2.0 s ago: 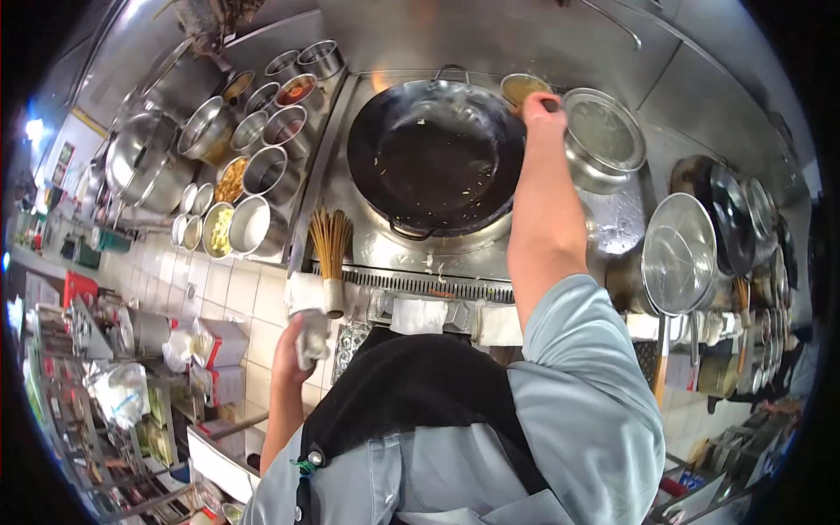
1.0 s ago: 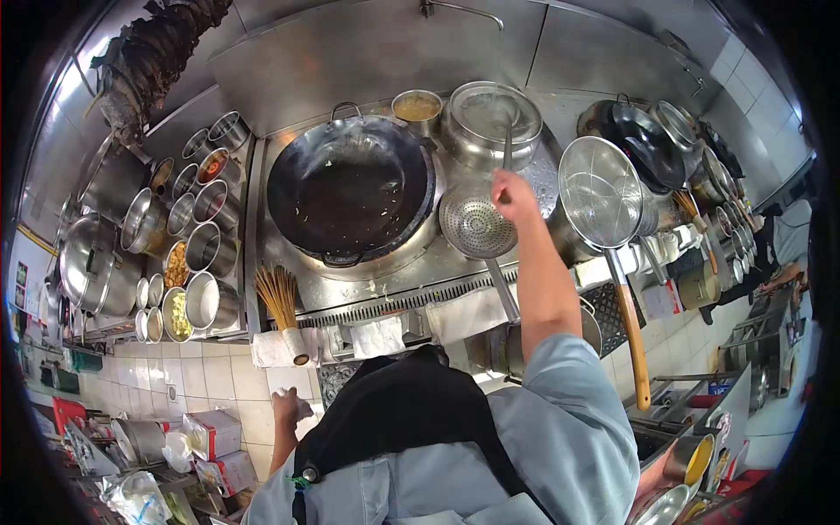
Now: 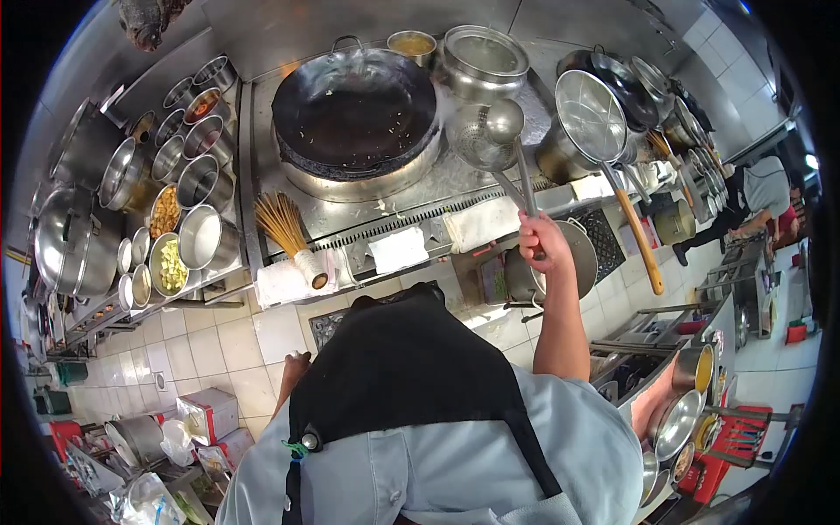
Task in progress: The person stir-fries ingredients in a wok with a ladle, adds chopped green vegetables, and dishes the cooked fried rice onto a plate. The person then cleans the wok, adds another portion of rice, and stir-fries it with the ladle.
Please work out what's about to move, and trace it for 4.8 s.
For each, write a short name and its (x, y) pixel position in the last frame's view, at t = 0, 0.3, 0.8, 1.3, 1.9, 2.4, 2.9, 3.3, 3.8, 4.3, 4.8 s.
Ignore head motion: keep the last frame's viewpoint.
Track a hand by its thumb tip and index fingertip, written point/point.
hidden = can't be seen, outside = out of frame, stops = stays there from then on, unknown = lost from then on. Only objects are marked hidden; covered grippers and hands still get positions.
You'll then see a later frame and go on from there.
black wok: (354, 110) (354, 110) (354, 110) (354, 110) (354, 110) (339, 125) (338, 147) (349, 144) (349, 136) (352, 109) (356, 108)
steel ladle with wooden grip: (520, 164) (515, 201) (483, 197) (438, 205) stops
bamboo wok brush: (290, 238) (290, 238) (290, 238) (291, 238) (478, 191) (349, 111) (371, 218) (481, 138) (460, 125) (395, 127) (289, 233)
crumpled white cloth: (298, 356) (296, 355) (299, 363) (286, 369) (370, 181) (312, 227) (287, 246) (285, 230) (289, 219) (356, 195) (274, 343)
left hand: (312, 359)/(309, 358) (310, 364)/(307, 361) (307, 357)/(302, 356) (267, 359)/(285, 353) (357, 157)/(365, 157) (311, 220)/(306, 209) (285, 246)/(273, 235) (287, 228)/(276, 220) (286, 218)/(277, 208) (340, 176)/(335, 182) (256, 334)/(265, 331)
right hand: (525, 216)/(522, 214) (532, 255)/(527, 251) (484, 259)/(495, 240) (309, 263)/(308, 240) (487, 256)/(502, 211) (384, 135)/(380, 120) (426, 210)/(398, 197) (536, 175)/(527, 137) (499, 167)/(505, 135) (444, 200)/(448, 162) (322, 289)/(318, 284)

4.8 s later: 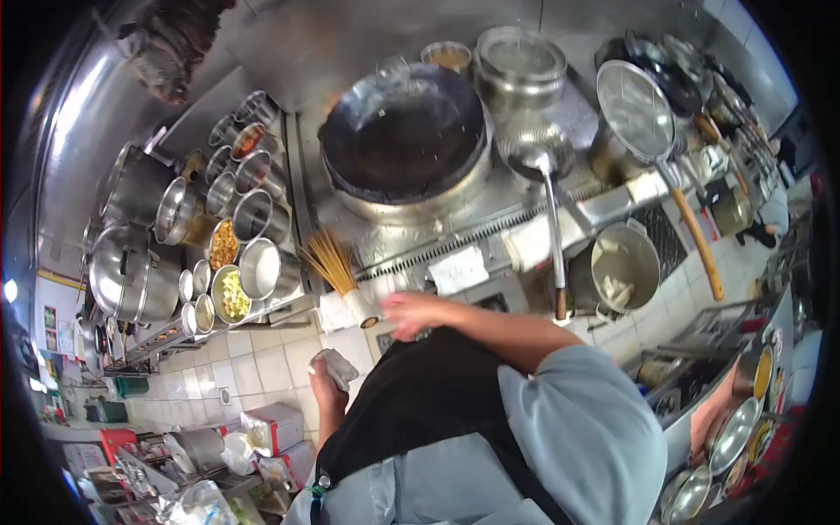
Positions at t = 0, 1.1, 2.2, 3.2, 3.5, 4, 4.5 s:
steel ladle with wooden grip: (551, 210) (551, 210) (539, 107) (409, 8) (351, 135) (206, 187) (162, 220)
crumpled white cloth: (337, 366) (353, 358) (351, 359) hidden hidden hidden hidden
left hand: (320, 358)/(329, 355) (357, 343)/(335, 316) (355, 345)/(340, 335) (416, 432)/(396, 429) (404, 420)/(383, 420) (369, 420)/(359, 429) (356, 441)/(362, 449)
right hand: (383, 314)/(380, 308) (527, 287)/(531, 281) (547, 175)/(548, 178) (448, 50)/(438, 58) (427, 189)/(423, 184) (273, 229)/(272, 212) (167, 224)/(168, 223)

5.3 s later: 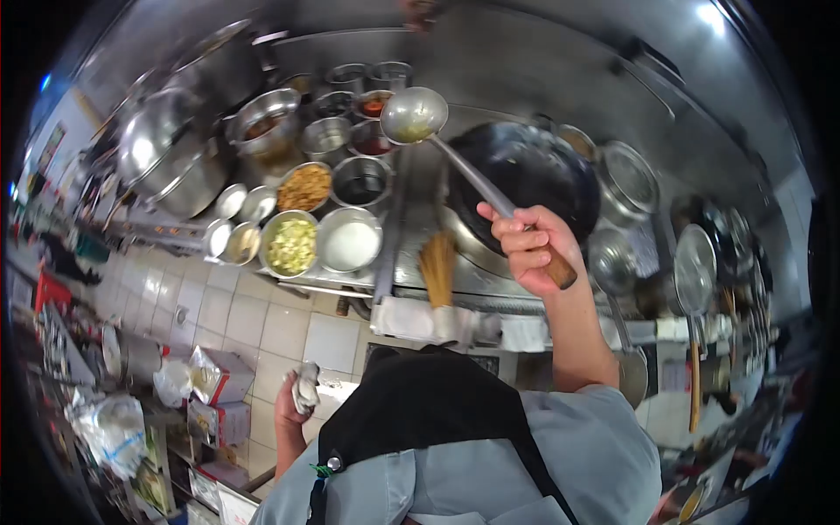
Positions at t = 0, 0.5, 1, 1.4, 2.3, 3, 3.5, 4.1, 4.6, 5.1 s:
black wok: (525, 186) (525, 186) (533, 191) (543, 209) (545, 263) (539, 274) stops
steel ladle with wooden grip: (462, 167) (601, 202) (632, 281) (612, 336) stops
crumpled white cloth: (306, 387) (495, 287) (517, 270) (523, 281) (507, 335) (353, 358) (333, 361) (313, 364) hidden hidden
small steel bowl: hidden hidden hidden outside outside (589, 443) (555, 305) (570, 285) (615, 431) outside
portion of white rice with brown seasoning: hidden hidden hidden outside outside (589, 437) (545, 299) (526, 302) stops
left hand: (293, 372)/(313, 372) (482, 258)/(500, 267) (515, 249)/(515, 249) (526, 262)/(531, 266) (517, 318)/(521, 326) (363, 368)/(347, 357) (293, 366)/(282, 373) (317, 355)/(303, 356) (354, 343)/(337, 337) (387, 336)/(373, 324)
right hand: (519, 211)/(486, 208) (600, 251)/(596, 245) (603, 338)/(607, 325) (567, 395)/(585, 386) outside (594, 472)/(595, 471) (570, 319)/(573, 317) (580, 310)/(585, 304) (592, 453)/(592, 449) outside

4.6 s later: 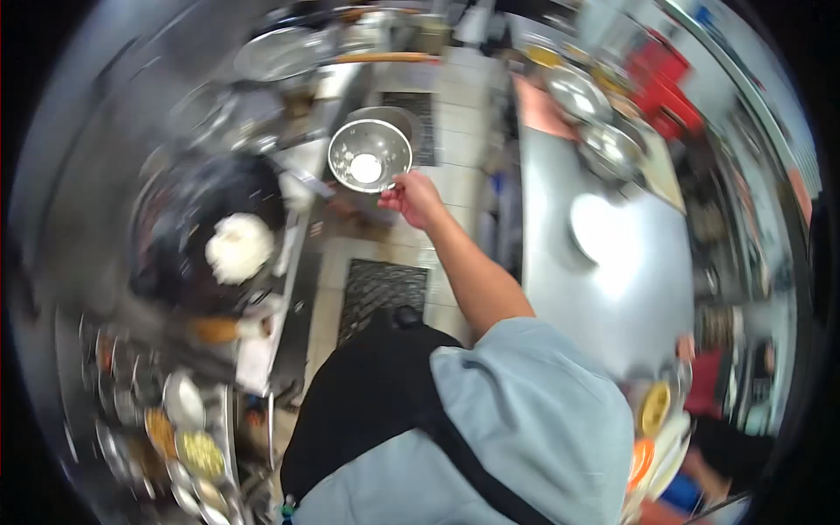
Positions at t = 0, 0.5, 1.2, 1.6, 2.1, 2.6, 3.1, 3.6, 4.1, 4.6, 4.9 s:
black wok: (217, 234) (217, 234) (217, 234) (217, 234) (217, 234) (213, 225) (211, 223) (171, 232) (163, 239) (170, 226) (166, 223)
steel ladle with wooden grip: (289, 165) (289, 165) (282, 159) (250, 191) (241, 172) (236, 178) (252, 182) (202, 200) (196, 213) (164, 201) (147, 189)
crumpled white cloth: hidden hidden (329, 450) (377, 427) (314, 363) (278, 295) (271, 290) (228, 259) (221, 267) (225, 259) (217, 258)
small steel bowl: (369, 155) (564, 179) (563, 158) (563, 158) hidden hidden hidden hidden hidden hidden hidden
portion of white rice with brown seasoning: (239, 248) (239, 248) (239, 248) (239, 248) (223, 230) (210, 227) (224, 234) (176, 233) (167, 244) (161, 223) (164, 229)
left hand: (299, 408)/(298, 423) (291, 377)/(283, 388) (324, 438)/(325, 454) (354, 418)/(361, 429) (287, 367)/(298, 353) (253, 292)/(261, 291) (246, 285)/(249, 281) (216, 265)/(215, 260) (199, 264)/(201, 261) (208, 261)/(209, 258) (193, 256)/(199, 254)
right hand: (397, 179)/(395, 178) (568, 200)/(559, 202) (319, 193)/(320, 185) (380, 191)/(367, 188) (309, 186)/(304, 190) (311, 181)/(303, 184) (326, 192)/(315, 192) (277, 189)/(270, 192) (282, 194)/(263, 191) (239, 197)/(229, 188) (206, 190)/(203, 196)

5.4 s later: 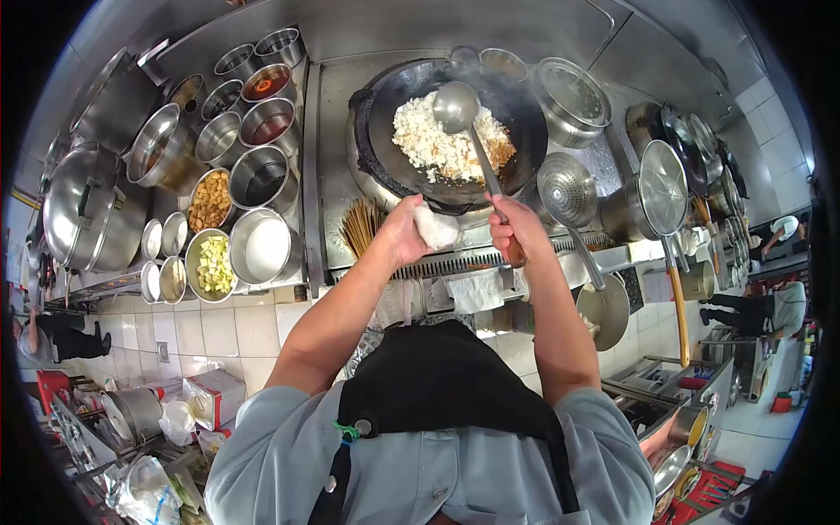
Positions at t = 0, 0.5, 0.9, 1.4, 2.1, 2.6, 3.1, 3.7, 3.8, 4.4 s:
black wok: (457, 134) (461, 135) (483, 152) (493, 170) (476, 143) (485, 145) stops
steel ladle with wooden grip: (482, 157) (469, 193) (529, 236) (552, 268) (540, 203) (575, 152) (541, 134) (533, 105) (529, 95) (501, 106)
crumpled white cloth: (436, 227) (443, 219) (470, 240) (480, 257) (467, 221) (410, 347) (373, 382) (351, 403) (353, 406) (357, 418)
portion of white rice with brown seasoning: (449, 138) (459, 140) (498, 187) (523, 195) (489, 165) (499, 164) (488, 161) (480, 148) stops
left hand: (423, 197)/(445, 204) (443, 200)/(449, 199) (462, 228)/(469, 223) (478, 232)/(483, 223) (455, 200)/(455, 202) (407, 332)/(411, 319) (370, 420)/(374, 426) (359, 398)/(358, 405) (362, 403)/(359, 409) (370, 418)/(361, 421)
right hand: (495, 196)/(486, 197) (495, 257)/(500, 238) (578, 302)/(563, 277) (597, 323)/(584, 291) (572, 247)/(557, 231) (608, 102)/(605, 119) (573, 75)/(569, 94) (558, 34)/(554, 56) (559, 39)/(553, 58) (525, 25)/(525, 45)

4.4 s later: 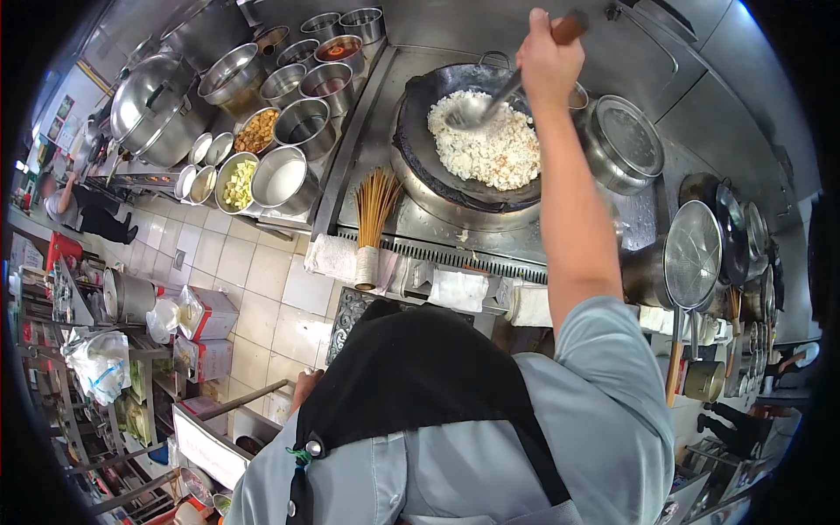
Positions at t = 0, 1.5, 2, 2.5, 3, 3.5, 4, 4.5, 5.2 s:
steel ladle with wooden grip: (503, 94) (565, 162) (556, 140) (562, 95) (518, 113) (533, 103) (473, 107) (528, 169) (529, 200)
crumpled white cloth: (312, 373) (323, 370) hidden hidden hidden hidden hidden (319, 354) (474, 235)
portion of white rice with brown seasoning: (484, 142) (491, 139) (489, 137) (486, 140) (484, 140) (485, 141) (471, 153) (489, 138) (511, 148)
left hand: (324, 378)/(316, 378) (333, 374)/(325, 379) (331, 363)/(326, 369) (327, 368)/(326, 373) (328, 369)/(332, 376) (328, 374)/(327, 378) (330, 370)/(333, 375) (306, 344)/(317, 347) (467, 208)/(484, 220)
right hand: (534, 20)/(535, 41) (604, 101)/(603, 129) (622, 80)/(617, 99) (609, 36)/(607, 56) (568, 52)/(563, 69) (582, 32)/(578, 47) (507, 53)/(513, 79) (565, 167)/(565, 179) (490, 352)/(494, 349)

